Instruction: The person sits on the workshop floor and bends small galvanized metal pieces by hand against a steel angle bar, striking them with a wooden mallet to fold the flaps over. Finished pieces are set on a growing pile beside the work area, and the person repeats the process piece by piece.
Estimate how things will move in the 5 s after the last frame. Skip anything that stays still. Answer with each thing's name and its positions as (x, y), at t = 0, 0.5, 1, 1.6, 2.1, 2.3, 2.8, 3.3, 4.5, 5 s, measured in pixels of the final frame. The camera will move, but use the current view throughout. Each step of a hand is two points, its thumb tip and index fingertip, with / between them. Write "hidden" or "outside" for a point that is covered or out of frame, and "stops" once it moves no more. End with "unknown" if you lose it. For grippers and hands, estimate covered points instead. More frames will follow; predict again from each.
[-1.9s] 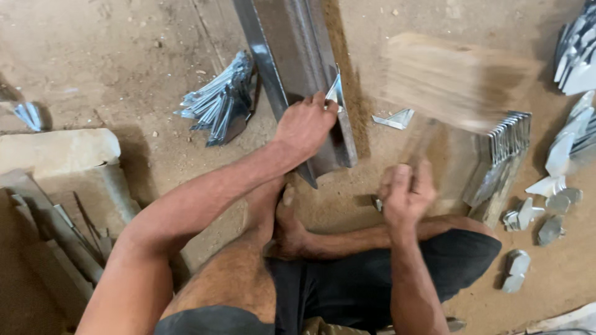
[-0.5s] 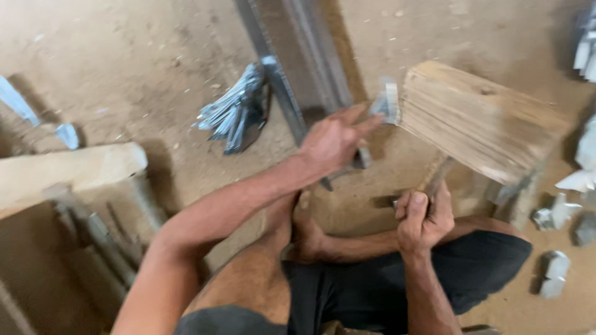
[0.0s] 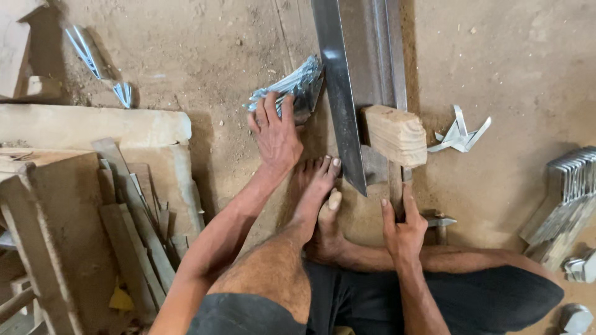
wooden mallet: (395, 136) (402, 137) (410, 137) (414, 136) (449, 121) (449, 120) (451, 136) (540, 142) (460, 120) (575, 145)
small galvanized metal piece: hidden hidden hidden (321, 116) (352, 132) (351, 132) (354, 132) (354, 129) (356, 127) (353, 124)
fanned stack of galvanized metal blanks: (291, 90) (287, 64) (277, 73) stops
left hand: (293, 124)/(285, 91) (285, 87)/(268, 41) (286, 112)/(285, 95) (314, 126)/(310, 108) (353, 133)/(353, 117) (349, 135)/(354, 116) (351, 134)/(355, 116) (349, 134)/(353, 120) (350, 133)/(348, 121) (349, 134)/(341, 127)
right hand: (384, 202)/(402, 185) (386, 202)/(403, 186) (389, 199)/(409, 185) (391, 199)/(411, 183) (425, 200)/(427, 213) (421, 197)/(424, 207) (425, 195)/(432, 195) (472, 224)/(461, 219) (434, 201)/(428, 209) (447, 197)/(417, 200)

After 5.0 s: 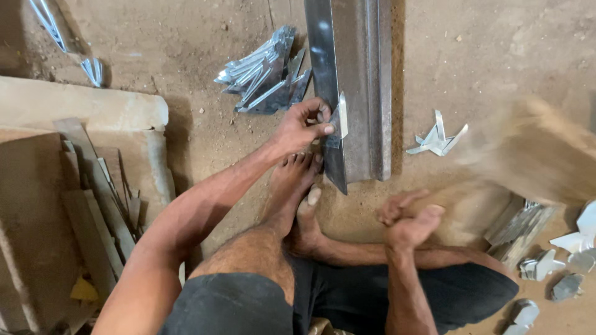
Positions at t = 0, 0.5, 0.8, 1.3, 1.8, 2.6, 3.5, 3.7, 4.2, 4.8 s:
wooden mallet: (540, 156) (482, 155) (389, 112) (469, 120) (462, 130) (420, 127) (424, 137) (423, 133) (421, 134) (435, 134)
small galvanized metal piece: (337, 121) (334, 123) (332, 128) (372, 99) (366, 98) (373, 100) (335, 109) (335, 104) (351, 134) (335, 100)
left hand: (333, 131)/(325, 123) (333, 128)/(321, 122) (332, 126)/(323, 128) (359, 86)/(364, 68) (355, 89)/(347, 81) (359, 78)/(364, 76) (323, 102)/(319, 99) (322, 101)/(315, 91) (339, 134)/(342, 126) (326, 99)/(327, 97)
right hand: (422, 198)/(394, 200) (406, 198)/(389, 208) (397, 179)/(381, 193) (429, 208)/(450, 190) (406, 202)/(431, 184) (398, 200)/(420, 184) (394, 189)/(409, 186) (404, 190)/(418, 189) (360, 149)/(360, 143) (411, 196)/(412, 199)

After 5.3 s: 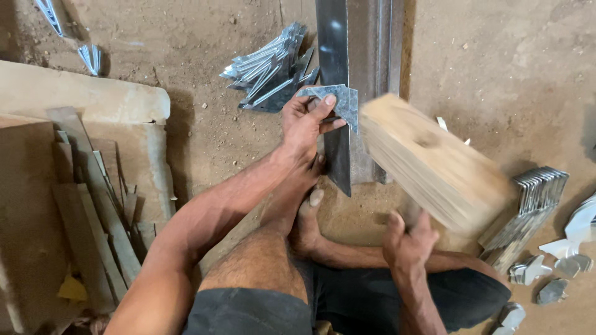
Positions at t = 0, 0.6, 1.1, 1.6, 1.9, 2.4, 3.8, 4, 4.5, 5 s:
wooden mallet: (436, 166) (537, 182) (546, 195) (493, 143) (469, 130) (556, 279) (497, 127) (428, 118) (455, 142) (454, 126)
small galvanized metal piece: (339, 101) (340, 101) (341, 100) (340, 100) (340, 98) (344, 101) (379, 109) stops
left hand: (331, 99)/(330, 95) (333, 97)/(332, 98) (334, 98)/(334, 97) (331, 98)/(333, 97) (330, 96)/(327, 91) (339, 97)/(330, 83) (355, 133)/(367, 118) (348, 140)/(355, 130) (349, 136)/(354, 125) (350, 136)/(356, 124)
right hand: (396, 208)/(408, 201) (437, 229)/(420, 217) (438, 221)/(414, 216) (408, 190)/(392, 193) (423, 194)/(401, 209) (513, 275)/(467, 241) (431, 194)/(442, 177) (407, 185)/(425, 168) (413, 193)/(435, 178) (425, 195)/(440, 182)

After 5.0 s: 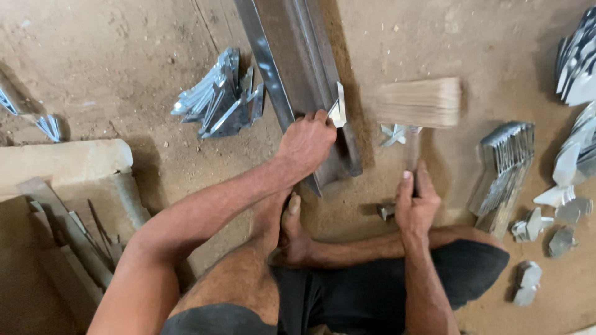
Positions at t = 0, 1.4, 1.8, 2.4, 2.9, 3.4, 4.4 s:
wooden mallet: (414, 104) (390, 126) (398, 115) (392, 99) (470, 172) (351, 117) (479, 95)
left hand: (320, 137)/(323, 125) (292, 136)/(289, 124) (302, 135)/(303, 118) (305, 131)/(304, 113) (302, 132)/(301, 116) (303, 130)/(299, 115) (303, 129)/(291, 130)
right hand: (407, 176)/(419, 160) (377, 203)/(386, 184) (381, 189)/(385, 200) (385, 177)/(393, 181) (386, 201)/(386, 196) (381, 187)/(383, 194) (394, 168)/(377, 181)

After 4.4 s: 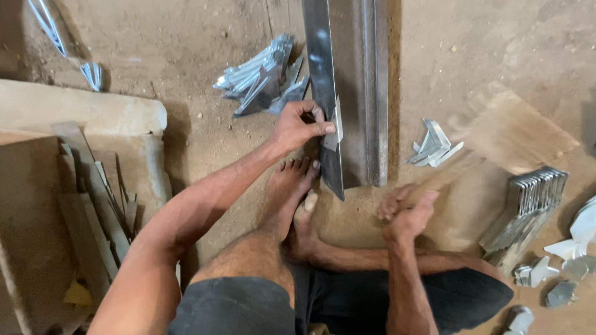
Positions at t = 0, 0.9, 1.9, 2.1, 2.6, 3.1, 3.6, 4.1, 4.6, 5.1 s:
wooden mallet: (517, 133) (424, 113) (399, 138) (399, 136) (406, 136) (434, 131) (453, 179) (437, 126) (472, 128) (556, 195)
small galvanized metal piece: (333, 126) (363, 104) (360, 182) (360, 198) (328, 115) (335, 112) stops
left hand: (331, 128)/(319, 127) (359, 98)/(354, 80) (343, 127)/(349, 121) (335, 210)/(339, 203) (324, 110)/(323, 108) stops
right hand: (412, 186)/(391, 195) (406, 198)/(405, 194) (390, 208)/(413, 190) (364, 212)/(373, 202) (396, 187)/(419, 175) (398, 201)/(400, 207) (397, 210)/(401, 213) (410, 202)/(408, 211) (420, 198)/(407, 203) (427, 214)/(403, 217)

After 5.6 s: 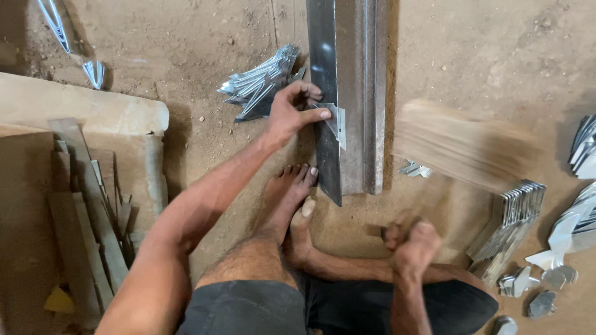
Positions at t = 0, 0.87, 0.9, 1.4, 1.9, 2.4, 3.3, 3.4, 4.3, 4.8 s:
wooden mallet: (466, 147) (512, 133) (512, 134) (427, 129) (441, 142) (418, 134) (460, 182) (408, 169) (432, 146) (403, 134)
small galvanized metal piece: (335, 122) (329, 120) (330, 119) (381, 138) (367, 129) (366, 129) hidden hidden hidden hidden
left hand: (327, 114)/(317, 94) (329, 121)/(316, 102) (329, 121)/(317, 102) (364, 139)/(375, 124) (340, 155)/(347, 143) (341, 155)/(345, 147) (362, 159)/(380, 152) (315, 126)/(324, 113) (328, 138)/(327, 126) (330, 139)/(333, 122)
right hand: (425, 222)/(401, 221) (428, 194)/(393, 197) (432, 195)/(397, 196) (397, 195)/(394, 199) (402, 203)/(413, 188) (396, 204)/(409, 191) (404, 232)/(407, 217) (381, 225)/(390, 210) (387, 214)/(391, 215) (386, 207)/(385, 213)

